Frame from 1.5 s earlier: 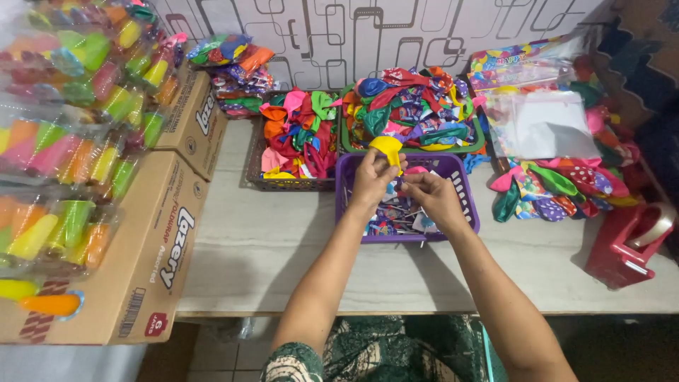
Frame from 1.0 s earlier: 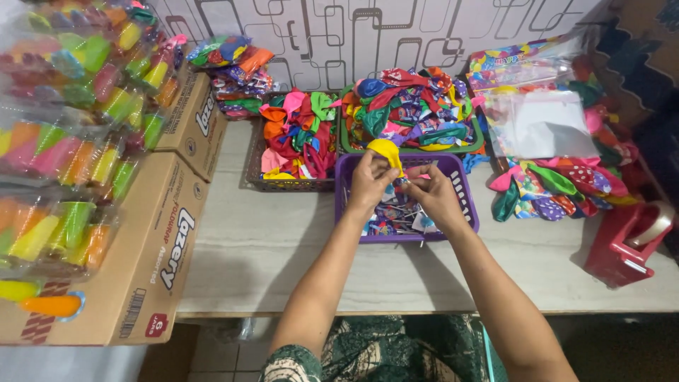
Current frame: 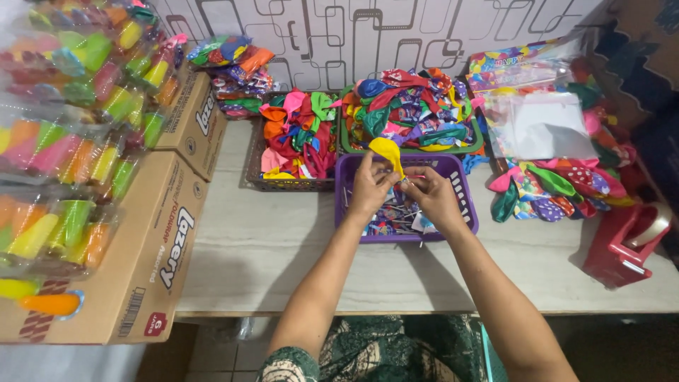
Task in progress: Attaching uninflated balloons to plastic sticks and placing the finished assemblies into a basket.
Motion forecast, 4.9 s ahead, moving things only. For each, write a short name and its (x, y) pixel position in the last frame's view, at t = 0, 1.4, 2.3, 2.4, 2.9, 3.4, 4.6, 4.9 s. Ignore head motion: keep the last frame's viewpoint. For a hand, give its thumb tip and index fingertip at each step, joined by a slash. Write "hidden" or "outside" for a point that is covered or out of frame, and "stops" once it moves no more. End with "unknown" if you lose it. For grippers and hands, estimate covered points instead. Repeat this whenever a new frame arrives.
yellow balloon: (386, 150) (397, 150) (412, 143) (415, 144) (408, 145) (411, 154) (404, 146) (408, 123)
white plastic stick with purple label: (403, 181) (406, 180) (404, 181) (405, 182) (402, 181) (403, 185) (429, 167) (432, 127)
left hand: (400, 173)/(373, 146) (402, 176)/(402, 169) (397, 176)/(398, 173) (400, 176)/(399, 173) (402, 179)/(400, 169) (402, 185)/(399, 175) (393, 145)/(385, 135) (392, 132)/(394, 123)
right hand: (401, 186)/(405, 172) (407, 184)/(408, 174) (409, 172)/(410, 169) (409, 174)/(412, 169) (407, 172)/(406, 170) (411, 182)/(417, 179) (425, 168)/(428, 156) (432, 128)/(441, 115)

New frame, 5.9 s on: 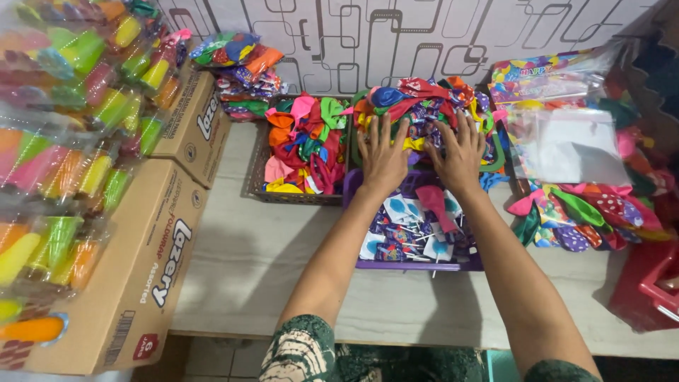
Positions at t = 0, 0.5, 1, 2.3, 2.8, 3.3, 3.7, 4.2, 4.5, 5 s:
red balloon: hidden hidden hidden (326, 130) (390, 174) (381, 183) (395, 187) (399, 188) stops
white plastic stick with purple label: hidden hidden hidden hidden hidden hidden (429, 191) (414, 189) stops
left hand: (409, 152)/(406, 121) (337, 160)/(339, 159) (332, 148)/(332, 143) (316, 136)/(319, 134) (393, 197)/(386, 191) (392, 190)/(384, 184) (404, 197)/(399, 189) (403, 192)/(398, 185) (409, 194)/(403, 187) (410, 194)/(407, 187)
right hand: (424, 144)/(436, 122) (416, 163)/(416, 157) (427, 180)/(425, 172) (365, 149)/(361, 138) (398, 160)/(400, 162) (413, 218)/(416, 209) (427, 191)/(430, 186) (419, 203)/(425, 193) (415, 206)/(422, 199) (411, 206)/(419, 192)

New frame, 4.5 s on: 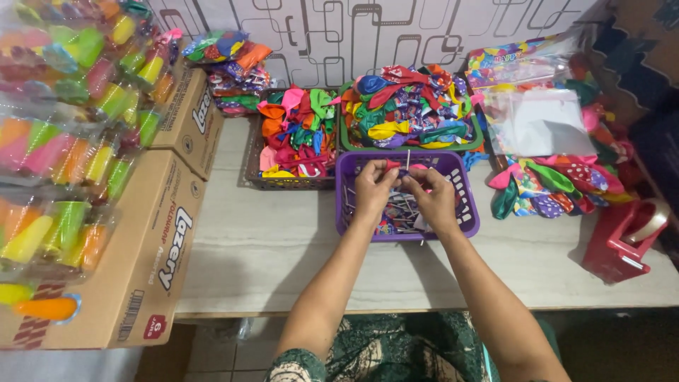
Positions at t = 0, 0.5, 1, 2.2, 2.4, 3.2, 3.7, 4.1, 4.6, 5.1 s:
red balloon: (392, 166) (392, 166) (377, 153) (394, 153) (390, 151) (401, 154) (415, 154) (422, 146) (424, 144) (414, 148)
white plastic stick with purple label: (406, 167) (405, 166) (395, 182) (402, 179) (402, 178) (404, 182) (410, 185) (413, 187) (410, 183) (407, 183)
left hand: (397, 169)/(391, 163) (398, 169)/(395, 163) (379, 154)/(374, 149) (401, 169)/(389, 150) (400, 172)/(389, 153) (395, 173)/(389, 166) (409, 175)/(408, 176) (410, 179)/(408, 181) (414, 186)/(410, 169) (401, 182)/(398, 177)
right hand: (403, 179)/(409, 173) (399, 179)/(406, 166) (398, 197)/(398, 189) (399, 187)/(407, 172) (399, 185)/(408, 170) (409, 182)/(411, 173) (411, 189)/(416, 179) (420, 184)/(424, 175) (415, 180)/(420, 173) (412, 178)/(414, 176)

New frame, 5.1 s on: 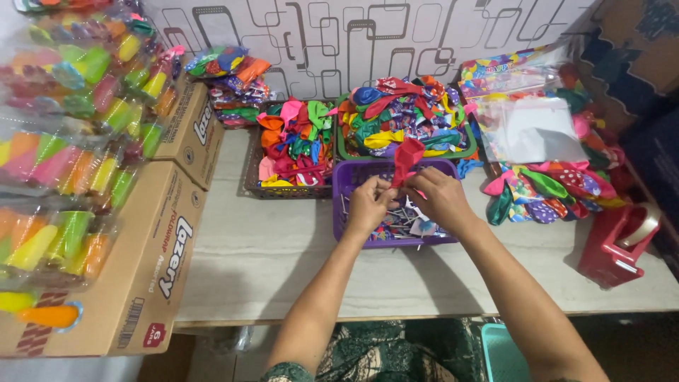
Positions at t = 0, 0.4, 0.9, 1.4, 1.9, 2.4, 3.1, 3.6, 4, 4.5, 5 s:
red balloon: (406, 158) (411, 162) (394, 150) (399, 146) (396, 145) (392, 152) (388, 148) (384, 176) (384, 162) (385, 121) (371, 125)
white plastic stick with purple label: (400, 192) (396, 190) (392, 188) (398, 188) (395, 188) (398, 189) (397, 187) (404, 181) (410, 177) hidden hidden
left hand: (395, 191)/(392, 186) (391, 191)/(391, 191) (387, 180)/(385, 181) (389, 183)/(389, 177) (390, 184)/(389, 178) (390, 182)/(391, 181) (396, 173)/(388, 169) (372, 147)/(383, 162) (377, 148)/(368, 147) (372, 128)/(371, 120) (388, 128)/(381, 100)
right hand: (404, 187)/(406, 185) (403, 188)/(411, 188) (399, 185)/(404, 185) (404, 184)/(402, 178) (399, 183)/(398, 178) (400, 186)/(398, 183) (396, 183)/(399, 178) (393, 193)/(396, 182) (402, 173)/(409, 162) (400, 122)/(409, 120) (398, 117)/(405, 99)

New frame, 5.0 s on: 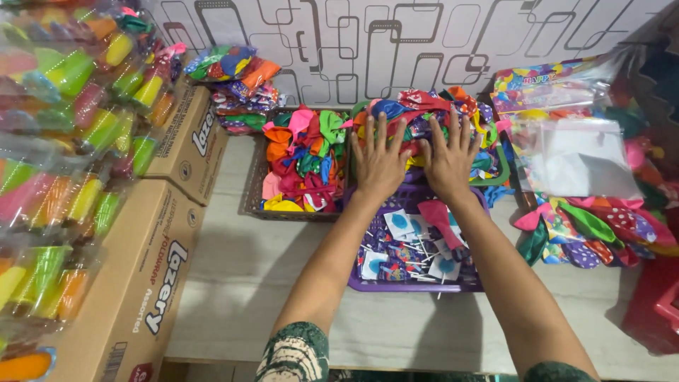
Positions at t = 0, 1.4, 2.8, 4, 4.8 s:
white plastic stick with purple label: hidden hidden (418, 205) (383, 189) (425, 188)
left hand: (410, 151)/(404, 120) (390, 220)/(398, 214) (406, 215)/(396, 203) (324, 175)/(329, 168) (385, 197)/(391, 166)
right hand: (422, 139)/(431, 119) (418, 237)/(421, 225) (413, 223)/(417, 213) (385, 203)/(385, 198) (429, 202)/(428, 198)

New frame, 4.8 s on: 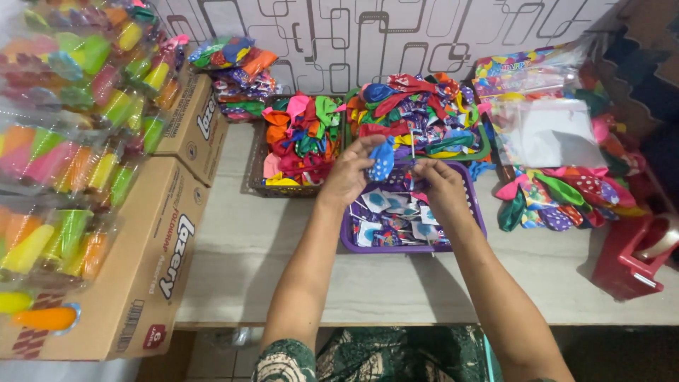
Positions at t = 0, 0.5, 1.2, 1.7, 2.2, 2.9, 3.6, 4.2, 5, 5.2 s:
blue polka-dot balloon: (382, 160) (393, 192) (394, 179) (390, 158) (378, 142) (394, 159) (393, 164) (410, 154) stops
white plastic stick with purple label: (413, 155) (404, 174) (425, 163) (420, 172) (413, 184) stops
left hand: (377, 163)/(381, 135) (399, 182)/(406, 159) (398, 175)/(398, 171) (398, 160)/(395, 160) (388, 145)/(380, 139) (413, 175)/(395, 137) (417, 179)/(391, 139) (393, 174)/(392, 162) (411, 177)/(415, 172) (414, 179)/(417, 173)
right hand: (417, 167)/(416, 164) (408, 188)/(411, 180) (430, 175)/(431, 169) (421, 184)/(424, 178) (423, 199)/(423, 195) (414, 191)/(416, 184) (410, 191)/(415, 180) (417, 183)/(423, 177) (420, 177)/(422, 176) (421, 179)/(423, 176)

